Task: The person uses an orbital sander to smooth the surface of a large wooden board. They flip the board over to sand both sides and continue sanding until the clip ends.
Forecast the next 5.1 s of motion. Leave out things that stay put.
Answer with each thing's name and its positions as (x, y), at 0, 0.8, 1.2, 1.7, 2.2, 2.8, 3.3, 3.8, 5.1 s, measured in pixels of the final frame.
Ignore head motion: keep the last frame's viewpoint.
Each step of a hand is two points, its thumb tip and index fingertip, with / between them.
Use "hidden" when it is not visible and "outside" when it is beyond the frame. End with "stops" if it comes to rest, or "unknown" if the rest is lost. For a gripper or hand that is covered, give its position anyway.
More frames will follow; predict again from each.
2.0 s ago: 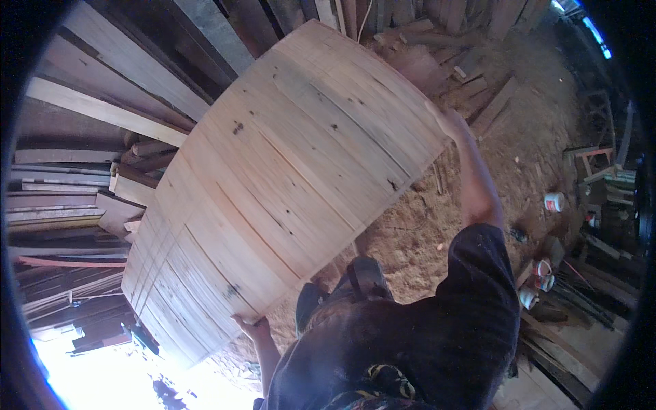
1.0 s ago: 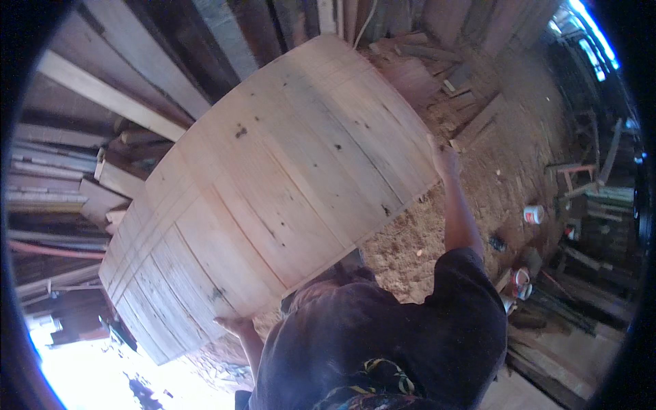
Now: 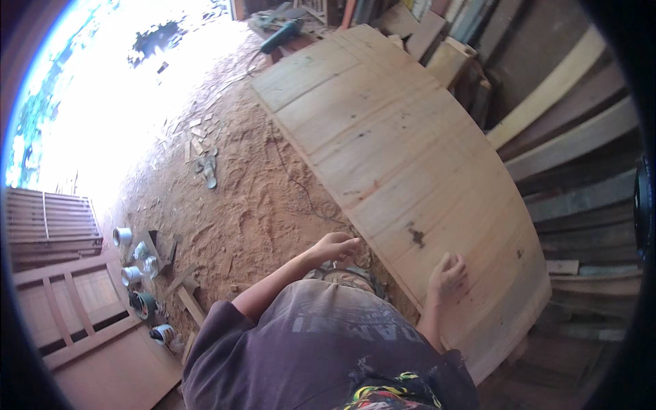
blue corded sander with yellow disc: (281, 36) (281, 36) (281, 36) (281, 36) (283, 33) (266, 95) (269, 128) (254, 115) (260, 117)
left hand: (359, 240)/(357, 245) (304, 190)/(306, 202) (279, 97)/(281, 109) (290, 62)/(285, 60) (280, 50)/(279, 52) (241, 121)/(259, 121) (240, 163)/(265, 159) (228, 151)/(258, 146) (255, 90)/(263, 103)
right hand: (449, 255)/(458, 256) (469, 241)/(472, 250) (444, 209)/(452, 218) (303, 191)/(307, 199) (268, 160)/(271, 166) (279, 104)/(280, 100) (287, 152)/(286, 140) (283, 138)/(279, 125) (253, 136)/(275, 141)

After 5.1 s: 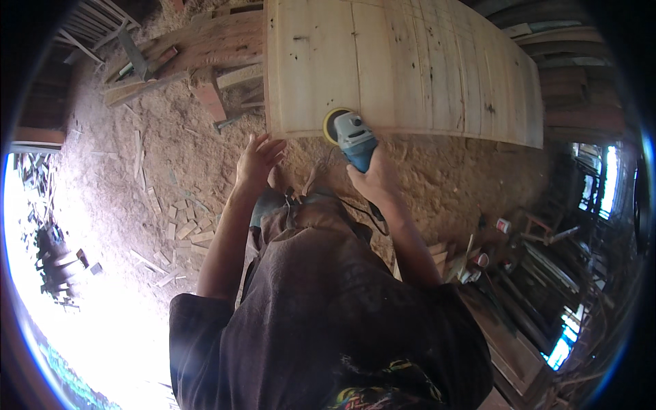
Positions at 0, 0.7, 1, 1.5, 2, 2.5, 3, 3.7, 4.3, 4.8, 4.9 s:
blue corded sander with yellow disc: (358, 147) (336, 156) (342, 152) (423, 164) (324, 142) (427, 147) (435, 151) (463, 160) (372, 134) (468, 147) (483, 151)
left hand: (253, 134)/(270, 133) (242, 140)/(267, 137) (243, 135)/(267, 136) (245, 137)/(266, 137) (251, 133)/(268, 135) (265, 132)/(261, 138) (252, 133)/(262, 134) (256, 130)/(267, 132) (262, 130)/(273, 134) (242, 132)/(245, 139) (266, 128)/(267, 134)
right hand: (351, 166)/(370, 146) (335, 177)/(351, 155) (338, 172)/(355, 151) (406, 170)/(419, 167) (323, 161)/(340, 136) (416, 162)/(432, 148) (419, 164)/(431, 157) (447, 163)/(453, 162) (366, 154)/(378, 138) (457, 157)/(467, 148) (471, 159)/(479, 154)

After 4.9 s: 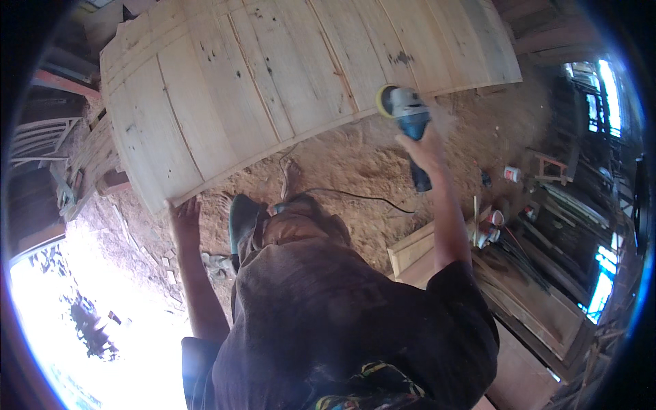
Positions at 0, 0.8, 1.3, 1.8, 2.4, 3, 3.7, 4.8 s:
blue corded sander with yellow disc: (412, 121) (346, 140) (330, 146) (375, 120) (462, 108) (324, 130) (468, 104) (461, 100)
left hand: (163, 200)/(177, 195) (190, 178)/(203, 174) (197, 172)/(212, 168) (191, 174)/(200, 170) (188, 175)/(196, 175) (191, 171)/(202, 172) (223, 155)/(226, 157) (269, 127)/(269, 127)
right hand: (399, 136)/(415, 123) (342, 159)/(358, 137) (326, 171)/(336, 148) (376, 140)/(388, 120) (450, 123)/(456, 123) (334, 151)/(341, 127) (462, 115)/(470, 108) (460, 113)/(466, 98)

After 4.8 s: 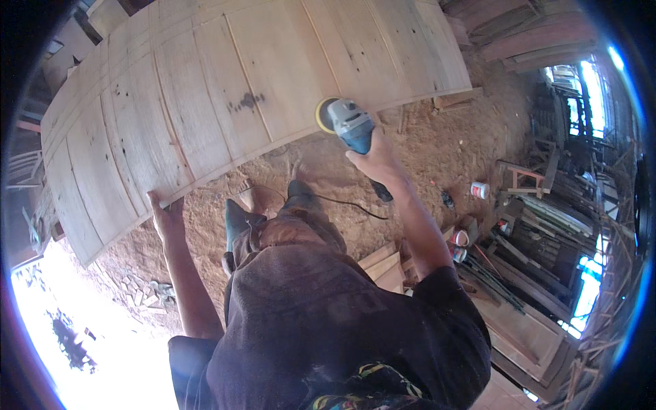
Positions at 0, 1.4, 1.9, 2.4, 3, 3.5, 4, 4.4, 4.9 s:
blue corded sander with yellow disc: (356, 132) (438, 108) (453, 113) (336, 125) (432, 105) (484, 108) (450, 106) (479, 106) (446, 97)
left hand: (147, 192)/(159, 185) (225, 143)/(226, 141) (230, 140)/(232, 142) (230, 144)/(230, 148) (224, 146)/(223, 149) (280, 118)/(270, 122) (269, 122)/(261, 126) stops
right hand: (351, 150)/(366, 127) (433, 122)/(444, 108) (443, 121)/(447, 116) (345, 143)/(353, 126) (433, 119)/(439, 106) (477, 115)/(480, 109) (451, 117)/(455, 107) (473, 115)/(476, 105) (449, 112)/(452, 99)

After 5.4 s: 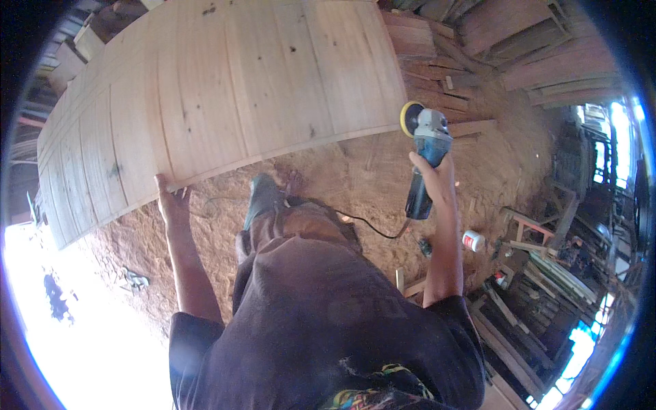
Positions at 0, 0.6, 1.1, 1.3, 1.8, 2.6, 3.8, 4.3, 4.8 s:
blue corded sander with yellow disc: (432, 147) (314, 149) (420, 145) (457, 158) (483, 163) (478, 171) (506, 159) (532, 151) (517, 70)
left hand: (156, 177)/(164, 175) (161, 175)/(170, 174) (153, 178)/(161, 178) (176, 189)/(186, 181) (400, 214)/(403, 203) (180, 216)/(153, 210) (236, 67)/(231, 69) (314, 82)/(291, 83) (304, 107)/(278, 109)
right hand: (409, 157)/(420, 151) (316, 174)/(333, 153) (410, 162)/(426, 145) (444, 164)/(449, 159) (490, 151)/(478, 149) (485, 157)/(471, 155) (514, 150)/(504, 150) (536, 144)/(528, 142) (519, 62)/(511, 64)

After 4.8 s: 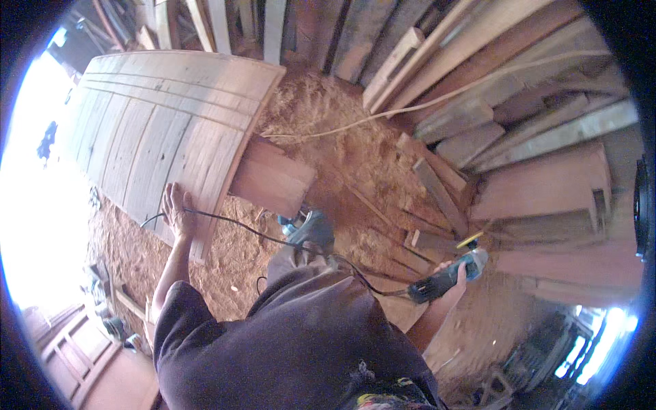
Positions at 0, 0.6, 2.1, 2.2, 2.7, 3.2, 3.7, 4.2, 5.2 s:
blue corded sander with yellow disc: (454, 274) (463, 104) outside (256, 1) (253, 27) (262, 18) (265, 16) outside (273, 45)
long thick grey plank: (274, 29) (274, 29) (274, 29) (274, 29) (274, 29) outside outside outside hidden
left hand: (186, 196)/(172, 186) (215, 176)/(194, 184) (252, 209)/(221, 205) (243, 206)/(215, 205) outside outside outside outside (339, 76)/(348, 82)
right hand: (465, 264)/(454, 262) (464, 89)/(455, 95) (267, 0)/outside (265, 5)/(256, 1) (269, 27)/(262, 26) (280, 18)/(274, 18) (283, 18)/(277, 18) outside/(269, 0) (288, 34)/(269, 40)

